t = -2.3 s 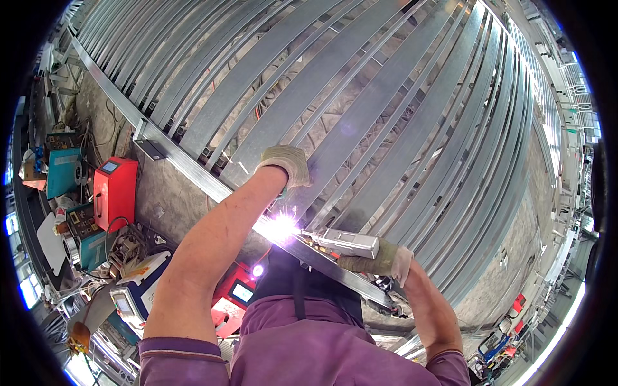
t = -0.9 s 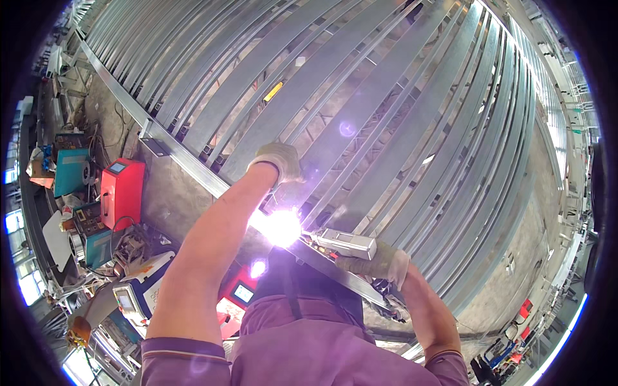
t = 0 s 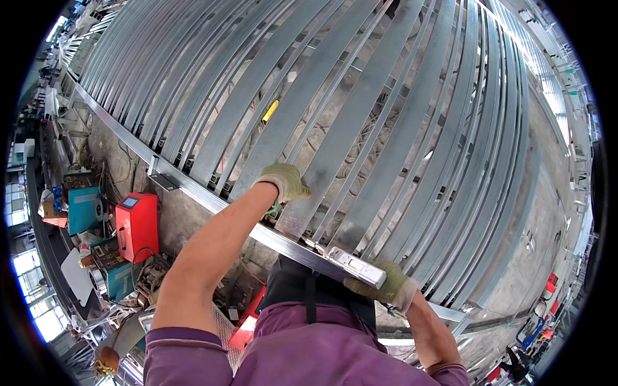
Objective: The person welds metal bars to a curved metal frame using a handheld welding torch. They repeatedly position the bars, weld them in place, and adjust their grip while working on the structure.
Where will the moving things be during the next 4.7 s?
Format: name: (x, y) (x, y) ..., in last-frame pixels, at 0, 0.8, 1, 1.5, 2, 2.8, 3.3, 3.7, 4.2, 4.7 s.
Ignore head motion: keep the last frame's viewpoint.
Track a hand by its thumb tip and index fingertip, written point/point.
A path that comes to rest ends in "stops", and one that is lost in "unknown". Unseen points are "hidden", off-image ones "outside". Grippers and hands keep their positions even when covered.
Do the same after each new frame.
silver handheld welding torch: (355, 267) (330, 248) (323, 246) (316, 263) (316, 263) (310, 263) (385, 218) (358, 214) (359, 235) (359, 235)
left hand: (308, 191)/(289, 190) (297, 177)/(288, 175) (308, 192)/(294, 186) (327, 210)/(279, 162) (329, 204)/(283, 159) (313, 176)/(279, 155) (295, 162)/(281, 172) (307, 165)/(286, 164) (316, 188)/(286, 179) (316, 186)/(295, 179)
right hand: (347, 287)/(347, 271) (322, 267)/(324, 250) (318, 269)/(324, 252) (308, 279)/(311, 265) (313, 280)/(321, 264) (310, 282)/(315, 267) (367, 229)/(380, 222) (353, 234)/(365, 220) (318, 182)/(324, 167) (288, 167)/(294, 163)

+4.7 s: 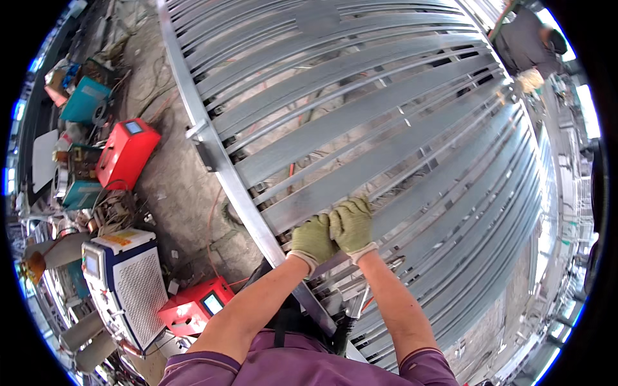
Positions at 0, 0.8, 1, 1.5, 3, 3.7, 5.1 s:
metal-handled hammer: hidden hidden hidden hidden (142, 231) (260, 238) (262, 240)
left hand: (341, 240)/(326, 222) (269, 288)/(261, 271) (214, 301)/(213, 298) (149, 317)/(158, 319) (155, 264)/(159, 268) (231, 258)/(223, 257) (231, 262)/(223, 260)
right hand: (333, 214)/(337, 212) (343, 206)/(347, 205) (347, 204)/(351, 203) (368, 191)/(374, 187) (348, 232)/(358, 220) (336, 224)/(342, 210) (336, 226)/(341, 211)

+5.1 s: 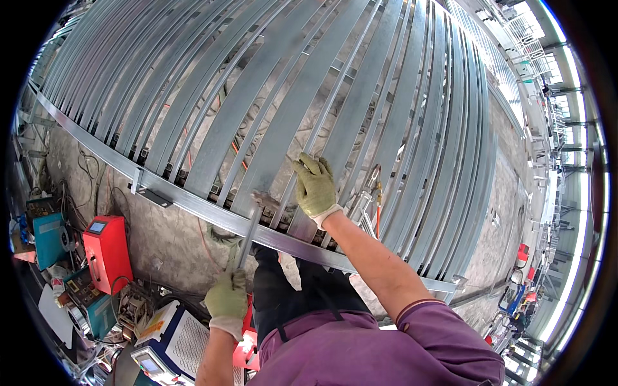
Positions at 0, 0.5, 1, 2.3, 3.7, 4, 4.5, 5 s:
silver handheld welding torch: (359, 209) (359, 209) (359, 209) (359, 213) (395, 233) (377, 231) (331, 213) (328, 219)
metal-handled hammer: (249, 234) (244, 230) (252, 225) (241, 177) (238, 171) (242, 169) stops
left hand: (238, 272)/(232, 275) (235, 265)/(230, 272) (237, 262)/(232, 258) (239, 215)/(239, 221) (236, 190)/(223, 186) (242, 193)/(225, 181) stops
right hand: (302, 180)/(296, 164) (299, 182)/(291, 162) (299, 182)/(293, 164) (363, 228)/(376, 211) (390, 249)/(386, 239) (373, 257)/(368, 238) (327, 233)/(319, 220) (327, 239)/(318, 226)

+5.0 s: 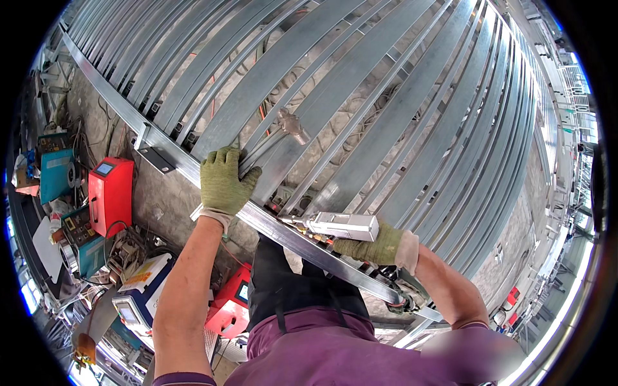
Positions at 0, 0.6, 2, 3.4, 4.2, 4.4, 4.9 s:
silver handheld welding torch: (342, 227) (342, 230) (349, 236) (336, 220) (308, 203) (303, 203) (301, 207)
metal-handled hammer: (265, 146) (264, 146) (264, 146) (275, 136) (288, 131) stops
left hand: (257, 172)/(241, 153) (256, 172)/(240, 152) (256, 171)/(240, 150) (265, 157)/(254, 147) (276, 156)/(270, 148) (276, 155)/(270, 146) (277, 153)/(270, 143)
right hand: (334, 249)/(328, 229) (334, 251)/(331, 233) (339, 259)/(336, 236) (322, 246)/(320, 219) (298, 227)/(295, 210) (294, 228)/(291, 211) (292, 232)/(288, 213)

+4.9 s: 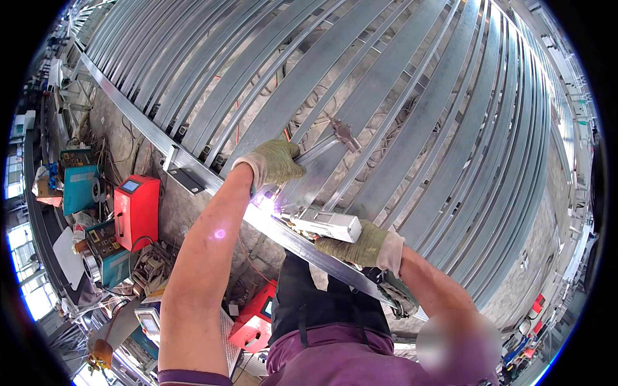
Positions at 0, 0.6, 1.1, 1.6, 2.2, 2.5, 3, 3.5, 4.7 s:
silver handheld welding torch: (326, 225) (327, 228) (329, 228) (332, 229) (334, 231) (336, 232) (339, 234) (341, 235) (345, 239)
right hand: (318, 249)/(314, 231) (319, 252)/(315, 234) (322, 253)/(317, 235) (325, 254)/(320, 235) (327, 257)/(321, 237) (330, 257)/(323, 238) (331, 258)/(325, 238) (333, 260)/(329, 241) (338, 263)/(331, 244)

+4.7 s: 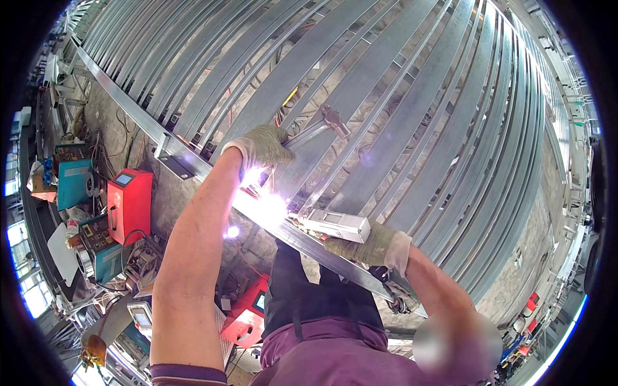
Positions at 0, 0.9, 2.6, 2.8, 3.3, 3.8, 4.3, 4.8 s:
silver handheld welding torch: (335, 226) (339, 229) (333, 259) (317, 255) (309, 245) (300, 209) stops
left hand: (291, 160)/(285, 150) (291, 160)/(284, 151) (291, 159)/(280, 153) (275, 148)/(270, 138) (280, 145)/(274, 140) (282, 146)/(281, 140) stops
right hand: (328, 251)/(321, 231) (332, 253)/(326, 234) (324, 279)/(328, 260) (307, 269)/(307, 252) (297, 260)/(304, 239) (287, 234)/(293, 215) (287, 226)/(290, 211) (286, 227)/(290, 218)

